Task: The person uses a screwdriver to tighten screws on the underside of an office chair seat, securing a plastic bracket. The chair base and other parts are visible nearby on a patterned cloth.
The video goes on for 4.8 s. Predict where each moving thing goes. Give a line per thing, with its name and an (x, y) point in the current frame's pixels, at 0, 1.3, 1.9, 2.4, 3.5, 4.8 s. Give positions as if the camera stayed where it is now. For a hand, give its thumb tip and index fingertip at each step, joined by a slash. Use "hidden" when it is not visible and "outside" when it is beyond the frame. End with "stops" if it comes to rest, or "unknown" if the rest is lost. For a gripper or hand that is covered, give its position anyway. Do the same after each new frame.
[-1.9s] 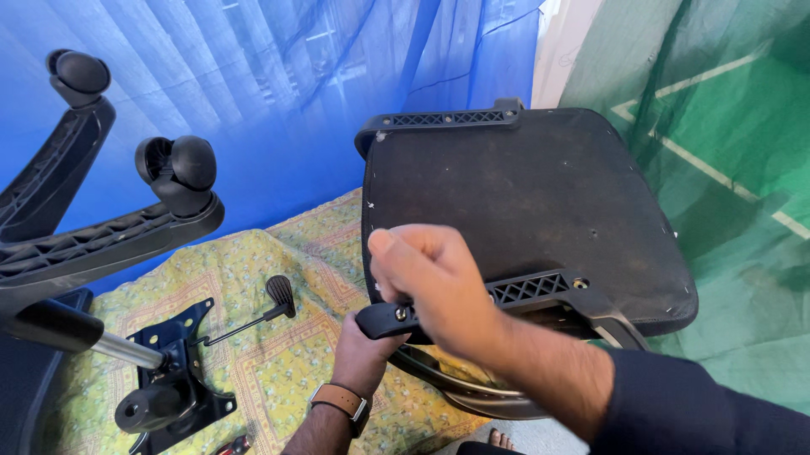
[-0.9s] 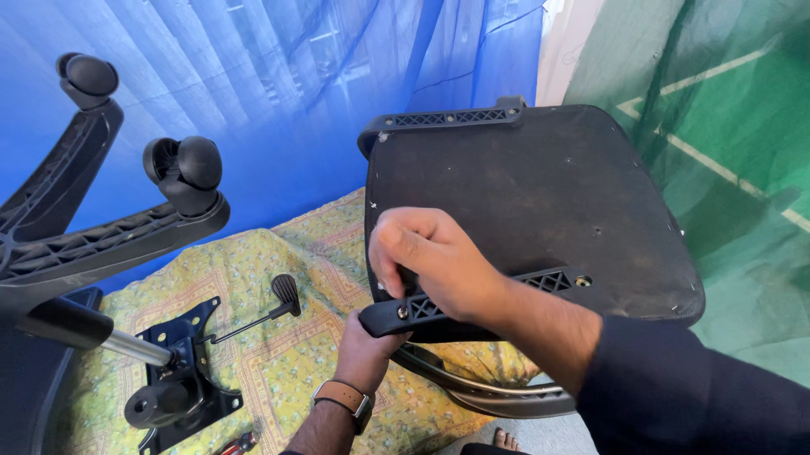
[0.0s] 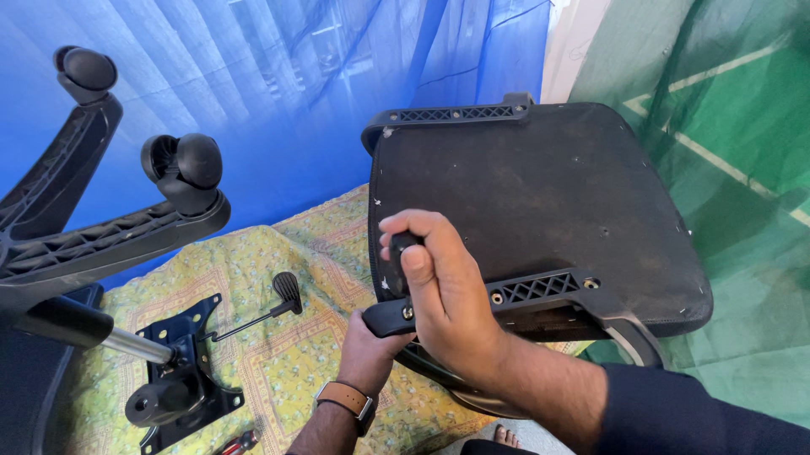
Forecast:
black-handled screwdriver: (402, 259) (410, 262) (416, 269) (423, 273) (404, 267) (476, 276)
left hand: (412, 333)/(384, 314) (409, 333)/(384, 316) (408, 331)/(382, 315) (407, 333)/(382, 317) (407, 334)/(382, 315) (382, 315)/(383, 319)
right hand: (413, 248)/(393, 232) (402, 215)/(394, 242) (390, 224)/(403, 264) (395, 245)/(421, 276) (388, 237)/(386, 253) (494, 223)/(495, 254)

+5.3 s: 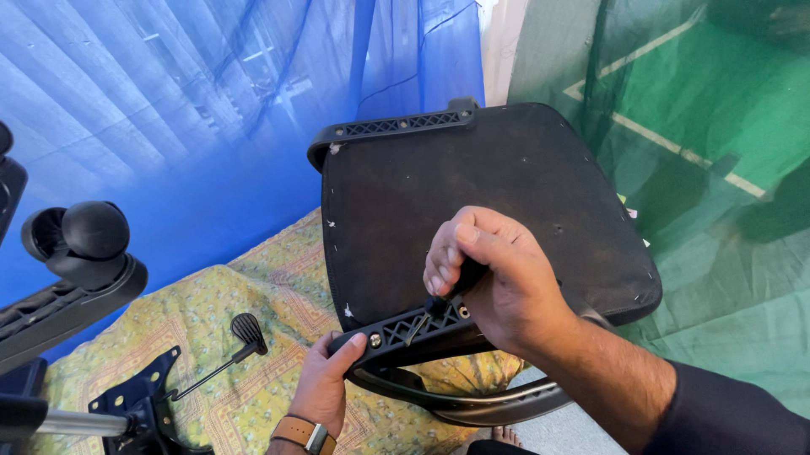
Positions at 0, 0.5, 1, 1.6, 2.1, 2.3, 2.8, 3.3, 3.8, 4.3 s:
black-handled screwdriver: (451, 291) (463, 281) (520, 253) (661, 365) (631, 324) (614, 315) (610, 345) hidden hidden hidden
black chair seat with armrests: (478, 220) (483, 223) (475, 225) (469, 226) (471, 206) (454, 194) (444, 210) (446, 210) (442, 209) (463, 192)
left hand: (359, 334)/(355, 342) (379, 334)/(374, 338) (353, 328)/(355, 335) (343, 329)/(345, 339) (332, 297)/(335, 302) (311, 277)/(313, 281) (318, 295)/(318, 301) (320, 291)/(322, 300) (333, 276)/(333, 288) (410, 265)/(381, 242)
right hand: (465, 231)/(467, 261) (484, 217)/(481, 246) (501, 197)/(503, 215) (646, 290)/(626, 313) (629, 250)/(624, 265) (608, 236)/(604, 252) (580, 262)/(577, 294) (534, 250)/(535, 242) (537, 248)/(541, 247) (586, 229)/(583, 229)

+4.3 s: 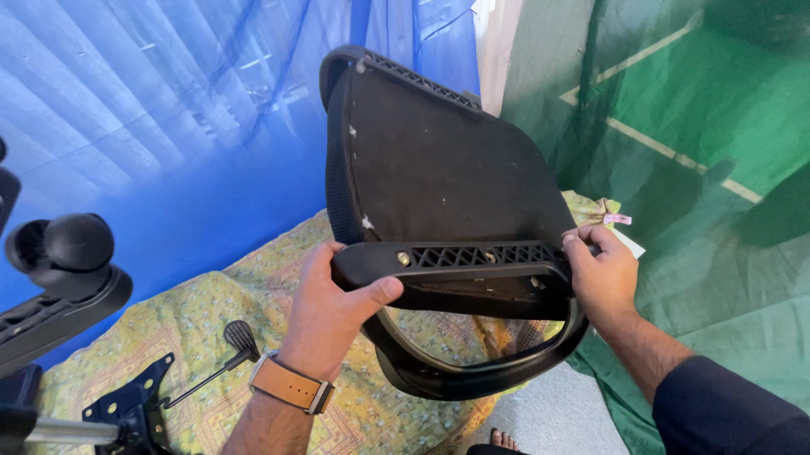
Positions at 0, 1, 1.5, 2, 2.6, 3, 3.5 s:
black-handled screwdriver: hidden (572, 247) (552, 200) (531, 178) (500, 193) (466, 188) (449, 167)
black chair seat with armrests: (447, 207) (452, 187) (444, 196) (432, 198) (421, 200) stops
left hand: (395, 280)/(368, 259) (392, 271)/(350, 239) (388, 287)/(348, 255) (380, 285)/(339, 250) (380, 287)/(341, 259) (380, 287)/(339, 264) (380, 293)/(341, 273)
right hand: (570, 238)/(568, 239) (554, 246)/(572, 215) (543, 188)/(562, 161) (634, 112)/(604, 147) (582, 114)/(565, 176) (543, 105)/(517, 154) (523, 100)/(486, 117)

